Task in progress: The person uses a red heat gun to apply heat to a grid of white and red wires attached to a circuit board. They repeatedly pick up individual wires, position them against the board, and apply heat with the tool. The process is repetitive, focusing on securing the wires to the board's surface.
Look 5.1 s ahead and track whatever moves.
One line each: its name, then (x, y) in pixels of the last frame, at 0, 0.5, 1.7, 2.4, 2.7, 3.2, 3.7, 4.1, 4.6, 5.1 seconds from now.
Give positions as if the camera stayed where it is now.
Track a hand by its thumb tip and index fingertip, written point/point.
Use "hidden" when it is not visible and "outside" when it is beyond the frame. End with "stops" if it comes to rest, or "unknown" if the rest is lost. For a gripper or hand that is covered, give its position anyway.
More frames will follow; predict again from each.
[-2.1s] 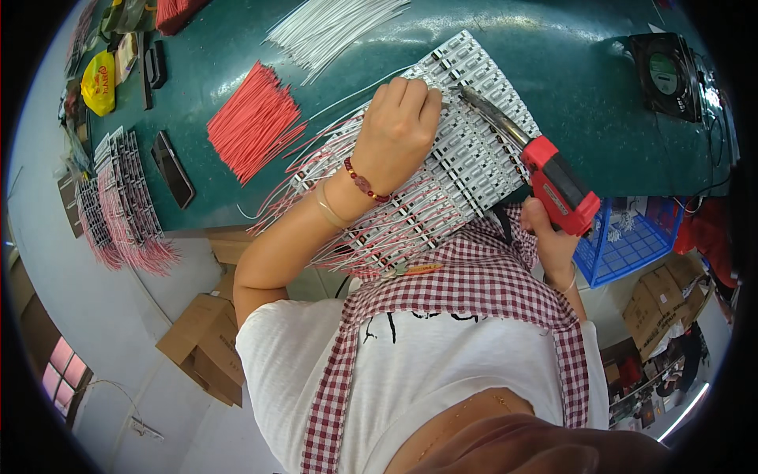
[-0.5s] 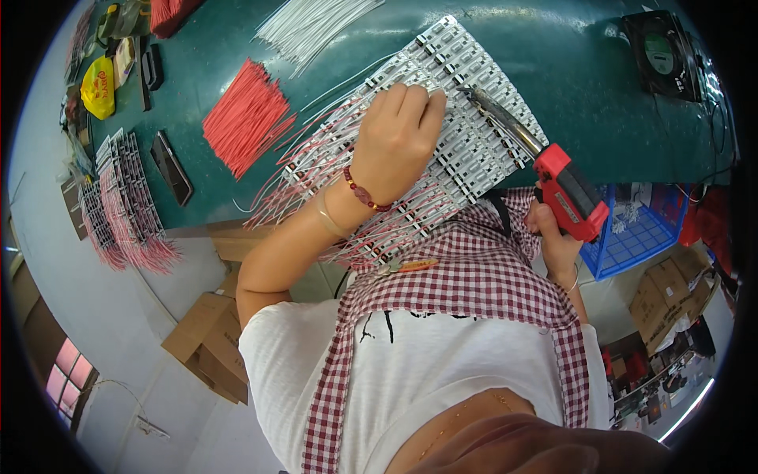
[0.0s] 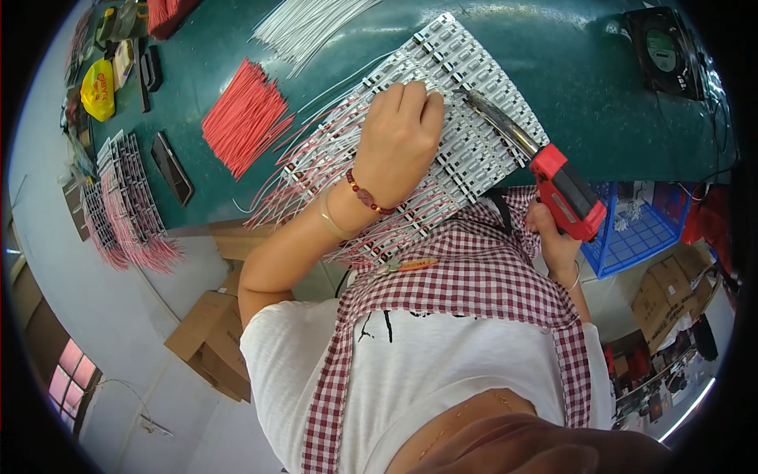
red soldering gun: (552, 168) (550, 168) (551, 180) (561, 186) (555, 192) (558, 195) (562, 197) (566, 197) (567, 199) (551, 199)
small bunch of white wires: (448, 97) (447, 95) (455, 105) (458, 105) (463, 117) (463, 117) (462, 117) (431, 126) (472, 129) (469, 126)
left hand: (427, 116)/(439, 96) (429, 115)/(441, 96) (435, 125)/(448, 107) (439, 127)/(452, 106) (441, 136)/(455, 119) (443, 134)/(455, 118) (443, 135)/(454, 119) (407, 149)/(419, 130) (443, 151)/(462, 134) (444, 144)/(461, 127)
right hand: (535, 205)/(538, 189) (533, 206)/(535, 195) (534, 217)/(534, 202) (536, 223)/(536, 215) (536, 227)/(536, 211) (532, 229)/(534, 215) (535, 229)/(536, 218) (540, 229)/(539, 222) (542, 232)/(543, 216) (534, 233)/(535, 220)

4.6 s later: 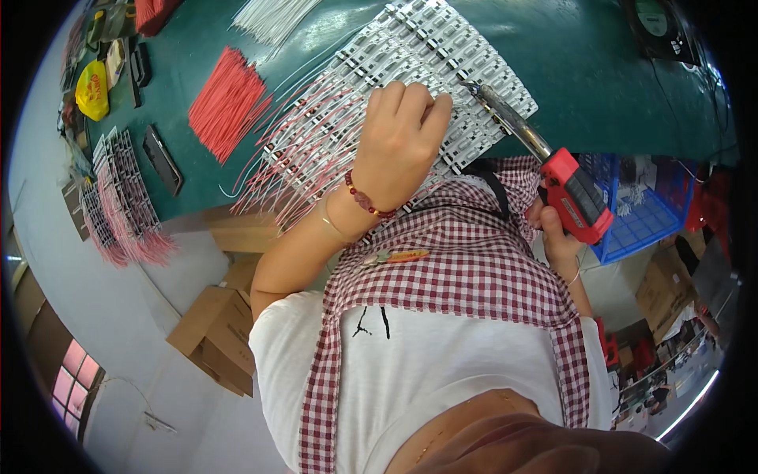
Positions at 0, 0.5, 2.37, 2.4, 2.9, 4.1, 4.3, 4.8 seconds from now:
red soldering gun: (564, 173) (547, 175) (553, 194) (553, 195) (560, 200) (555, 205) (555, 207) (562, 216)
small bunch of white wires: (455, 97) (453, 96) (466, 112) (466, 113) (465, 111) (474, 119) (473, 119) hidden
left hand: (425, 121)/(444, 102) (428, 116)/(444, 97) (443, 131)/(458, 116) (443, 130)/(458, 115) (443, 128)/(457, 114) (454, 133)/(467, 122) (455, 132)/(466, 122) (463, 132)/(466, 130)
right hand: (539, 209)/(540, 192) (531, 211)/(532, 197) (529, 226)/(530, 218) (528, 225)/(529, 217) (532, 228)/(533, 219) (527, 233)/(529, 222) (528, 232)/(531, 222) (533, 239)/(533, 231)

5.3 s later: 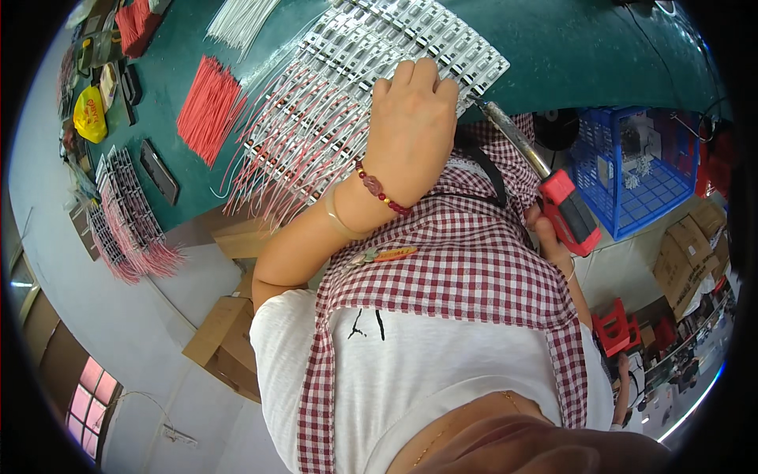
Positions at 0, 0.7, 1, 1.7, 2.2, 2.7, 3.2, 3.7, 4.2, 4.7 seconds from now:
red soldering gun: (559, 193) (611, 135) (611, 125) (620, 105) (620, 98) (615, 92) (613, 94) (602, 91) (493, 34) (488, 42)
small bunch of red wires: hidden hidden hidden (206, 88) (216, 82) (210, 85) (223, 83) (277, 38) (272, 88) (274, 89)
left hand: (447, 105)/(444, 101) (222, 84)/(210, 78) (218, 81)/(214, 83) (168, 84)/(174, 59) (195, 66)/(206, 49) (179, 81)/(189, 62) (199, 69)/(206, 51) (275, 40)/(281, 30) (337, 39)/(344, 20) (339, 35)/(348, 18)
right hand: (529, 220)/(531, 209) (594, 177)/(583, 147) (595, 167)/(579, 134) (607, 153)/(586, 121) (608, 150)/(583, 114) (603, 145)/(581, 112) (598, 147)/(578, 111) (586, 144)/(567, 110) (489, 95)/(492, 92) (479, 106)/(494, 94)

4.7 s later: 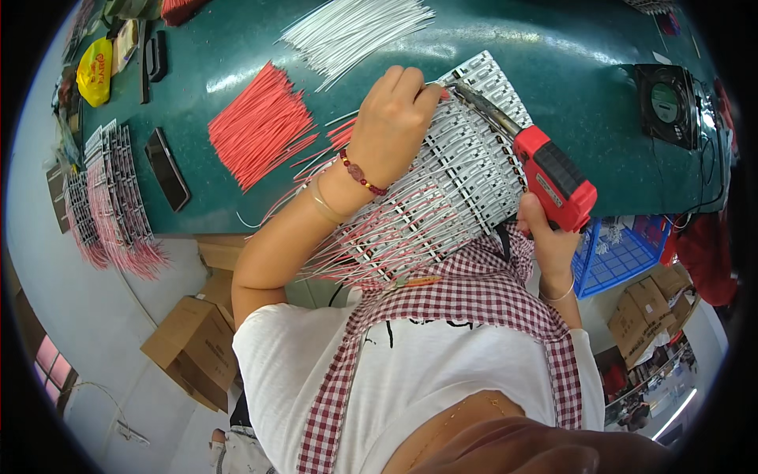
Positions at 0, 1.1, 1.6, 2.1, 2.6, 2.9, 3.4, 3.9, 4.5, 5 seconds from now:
red soldering gun: (537, 149) (543, 169) (550, 173) (550, 184) (552, 185) (548, 184) (552, 187) (551, 188) (540, 185) (555, 188)
small bunch of red wires: (348, 130) (352, 138) (353, 138) (363, 151) stops
left hand: (425, 102)/(439, 91) (430, 114)/(446, 104) (433, 113)/(445, 103) (443, 125)/(457, 111) (443, 122)/(452, 113) stops
right hand: (518, 197)/(529, 188) (529, 208)/(529, 211) (527, 218)/(532, 209) (530, 223)/(531, 218) (531, 224)/(532, 217) (532, 223)/(533, 210) (535, 223)/(532, 224) (527, 229)/(530, 220) (521, 226)/(526, 212) (531, 229)/(532, 224)

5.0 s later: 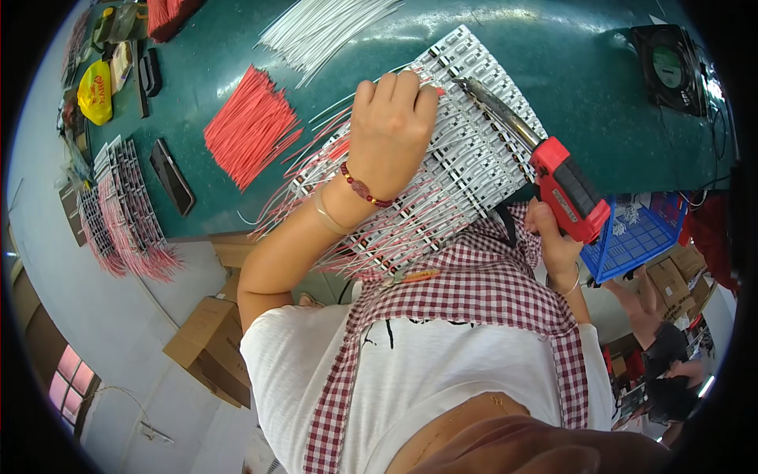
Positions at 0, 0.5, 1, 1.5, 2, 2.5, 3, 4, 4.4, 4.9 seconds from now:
red soldering gun: (553, 162) (564, 158) (546, 166) (559, 165) (550, 167) (555, 169) (594, 149) (556, 189) (540, 192) (540, 192)
small bunch of red wires: (343, 145) (334, 111) (350, 145) (352, 147) (352, 148) (358, 150) (357, 155) (357, 166) (360, 161) (361, 162)
left hand: (423, 104)/(430, 95) (335, 127)/(333, 111) (425, 114)/(437, 99) (428, 112)/(437, 100) (427, 120)/(441, 103) (432, 118)/(442, 103) (452, 113)/(443, 108) (435, 139)/(448, 122) stops
right hand: (530, 209)/(532, 203) (547, 198)/(548, 173) (527, 208)/(529, 202) (541, 205)/(545, 180) (532, 208)/(535, 189) (538, 208)/(541, 185) (572, 187)/(570, 165) (537, 224)/(538, 206) (524, 223)/(522, 223) (520, 226)/(525, 207)

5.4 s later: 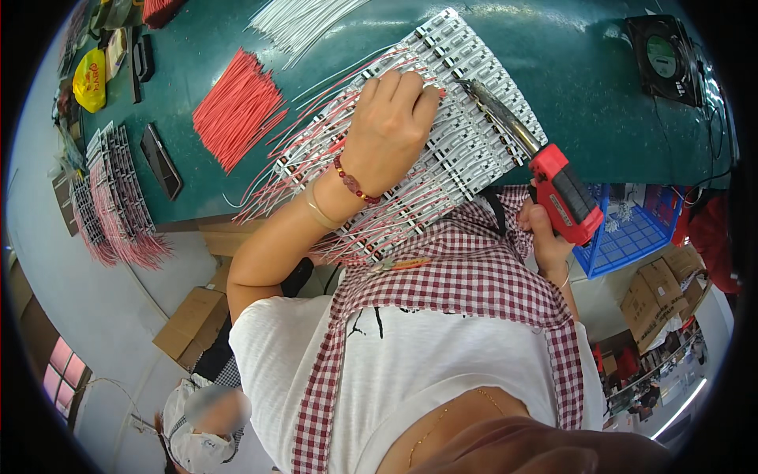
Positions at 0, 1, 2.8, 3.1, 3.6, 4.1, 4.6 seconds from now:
red soldering gun: (552, 168) (553, 181) (546, 192) (543, 192) (552, 199) (544, 199) (553, 203)
small bunch of red wires: (343, 140) (351, 152) (358, 161) (357, 161) (354, 152) (364, 168) (363, 166)
left hand: (425, 105)/(435, 93) (429, 116)/(445, 101) (435, 126)/(450, 110) (436, 126)/(451, 110) (436, 126)/(449, 109) (448, 130)/(461, 120) (447, 129)/(456, 120)
right hand: (530, 208)/(533, 179) (524, 217)/(524, 212) (522, 224)/(522, 212) (521, 225)/(523, 207) (525, 229)/(523, 224) stops

